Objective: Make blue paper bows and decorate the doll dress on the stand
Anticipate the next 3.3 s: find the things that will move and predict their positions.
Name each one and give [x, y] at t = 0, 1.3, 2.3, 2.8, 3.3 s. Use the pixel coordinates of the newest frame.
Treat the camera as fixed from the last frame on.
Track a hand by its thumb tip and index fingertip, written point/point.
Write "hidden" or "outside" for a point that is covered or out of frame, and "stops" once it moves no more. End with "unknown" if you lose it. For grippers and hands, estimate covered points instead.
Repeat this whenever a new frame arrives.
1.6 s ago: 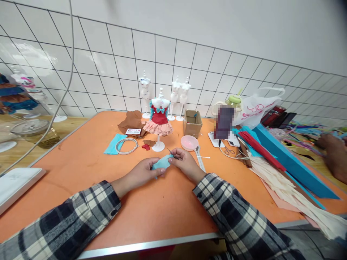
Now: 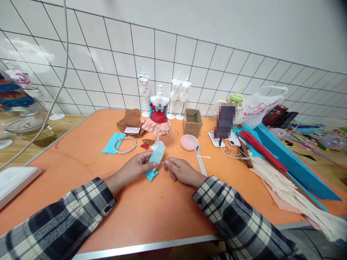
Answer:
light blue paper strip: [155, 160] [154, 169] [154, 167] [154, 168] [156, 170]
left hand: [161, 164]/[162, 161] [160, 159]/[166, 163] [158, 157]/[152, 167] [159, 158]/[155, 168] [161, 159]/[158, 170]

